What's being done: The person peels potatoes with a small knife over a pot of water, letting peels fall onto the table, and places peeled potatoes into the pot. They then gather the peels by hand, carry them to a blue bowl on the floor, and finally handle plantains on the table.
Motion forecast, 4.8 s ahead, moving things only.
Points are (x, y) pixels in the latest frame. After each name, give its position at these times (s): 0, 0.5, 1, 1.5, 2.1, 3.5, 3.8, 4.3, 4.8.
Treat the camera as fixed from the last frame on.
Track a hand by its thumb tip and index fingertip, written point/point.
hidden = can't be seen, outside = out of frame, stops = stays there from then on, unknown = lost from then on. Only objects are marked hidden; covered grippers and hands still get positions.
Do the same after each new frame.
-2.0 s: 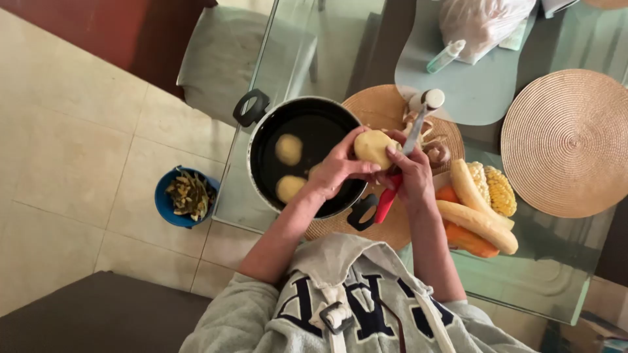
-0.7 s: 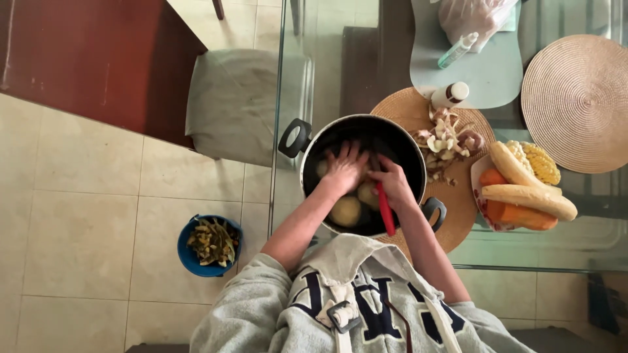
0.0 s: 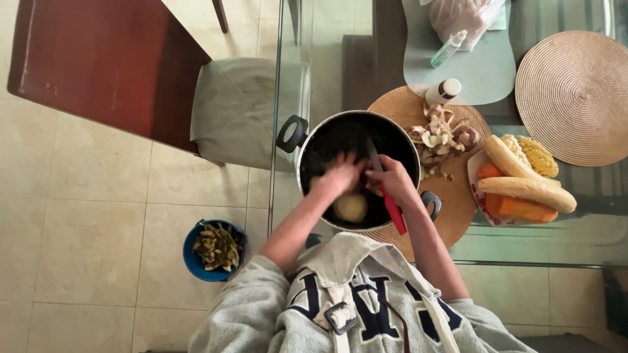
small knife with red handle: (384, 184) (380, 208) (377, 195) (379, 171) (369, 172) (405, 162) (456, 164) (429, 176) (414, 181)
peeled yellow potato: hidden hidden (349, 152) (352, 160) hidden (319, 155) stops
left hand: (359, 180)/(365, 163) (344, 162)/(334, 148) (360, 173)/(351, 156) (344, 137)/(346, 150) (349, 175)/(362, 153) (380, 150)/(381, 149) (424, 152)/(426, 148) (426, 148)/(429, 148) (423, 138)/(436, 126)
right hand: (367, 172)/(366, 166) (364, 178)/(363, 155) (361, 172)/(362, 154) (369, 152)/(370, 155) (359, 168)/(360, 157) (396, 162)/(390, 159) (448, 158)/(446, 152) (422, 168)/(426, 159) (412, 168)/(418, 155)

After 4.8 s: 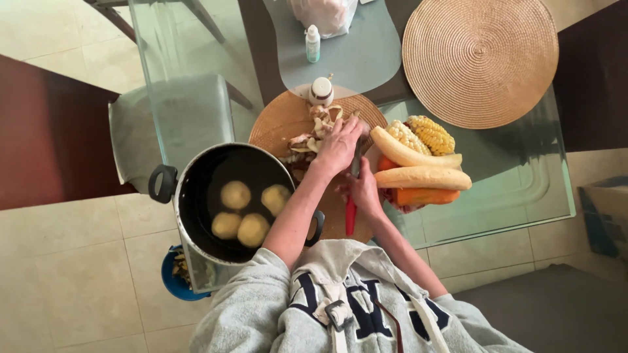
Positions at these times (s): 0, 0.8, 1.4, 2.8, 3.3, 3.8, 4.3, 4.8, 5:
small knife with red handle: (353, 186) (363, 170) (369, 150) (357, 153) stops
small reddish-brown potato: (360, 129) hidden hidden (330, 145) (338, 144) (335, 141) stops
left hand: (351, 142)/(360, 126) (360, 131)/(369, 110) (366, 116)/(358, 105) (342, 165)/(343, 123) (353, 162)/(350, 129) (336, 151)/(343, 122) (344, 150)/(347, 122) (341, 150)/(345, 129) (341, 148)/(343, 130)
right hand: (348, 174)/(351, 159) (355, 165)/(364, 146) (367, 141)/(364, 139) (346, 148)/(346, 160) (350, 148)/(349, 162) (353, 140)/(348, 154) (356, 140)/(353, 164) (349, 144)/(346, 154) (350, 145)/(340, 149)

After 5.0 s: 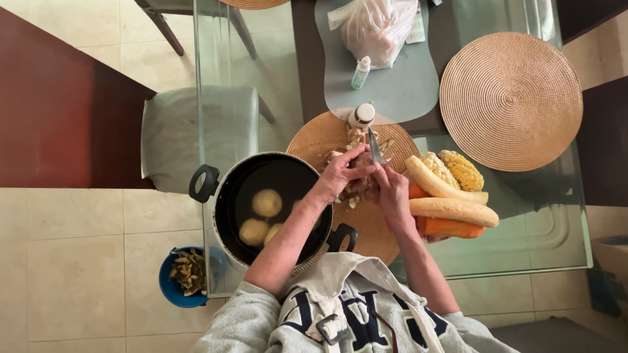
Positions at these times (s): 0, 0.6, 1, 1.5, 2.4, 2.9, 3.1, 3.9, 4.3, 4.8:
small knife with red handle: (380, 175) (381, 179) (392, 181) (392, 177) (390, 176) (385, 177) (382, 176) stops
left hand: (371, 167)/(374, 150) (375, 169)/(376, 161) (379, 168)/(384, 157) (384, 164)/(384, 156) (372, 166)/(376, 155) stops
right hand: (378, 165)/(368, 169) (377, 168)/(372, 179) (393, 164)/(383, 173) (393, 159)/(384, 179) (384, 163)/(378, 167) (386, 160)/(379, 175) (377, 163)/(370, 169) (375, 164)/(370, 174) (377, 162)/(370, 182) (375, 162)/(370, 175)

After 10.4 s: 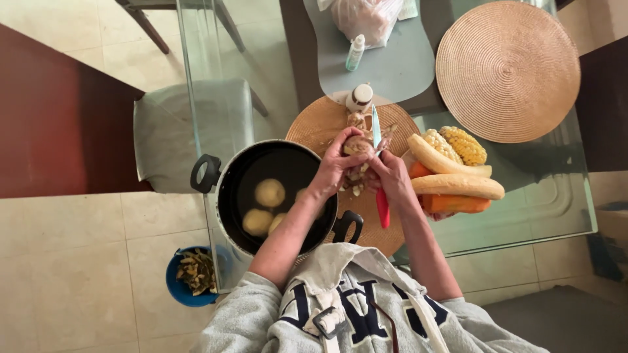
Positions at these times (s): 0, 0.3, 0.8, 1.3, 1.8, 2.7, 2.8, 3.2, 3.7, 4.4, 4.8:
left hand: (365, 155)/(361, 134) (369, 158)/(360, 135) (374, 158)/(360, 139) (360, 148)/(359, 133) (353, 145)/(360, 130) (346, 137)/(361, 136) (353, 139)/(361, 134) (357, 143)/(356, 131) (361, 149)/(358, 132) (344, 146)/(354, 129) (354, 153)/(354, 131)

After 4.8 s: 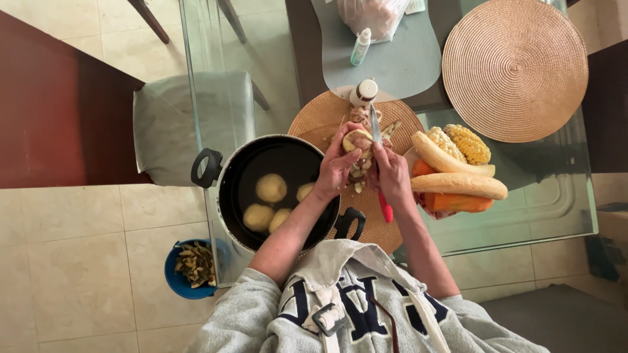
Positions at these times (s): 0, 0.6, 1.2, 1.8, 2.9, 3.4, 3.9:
left hand: (359, 151)/(359, 128) (368, 157)/(361, 129) (370, 158)/(358, 129) (363, 148)/(363, 132) (348, 137)/(365, 127) (366, 154)/(360, 124) (370, 157)/(364, 126)

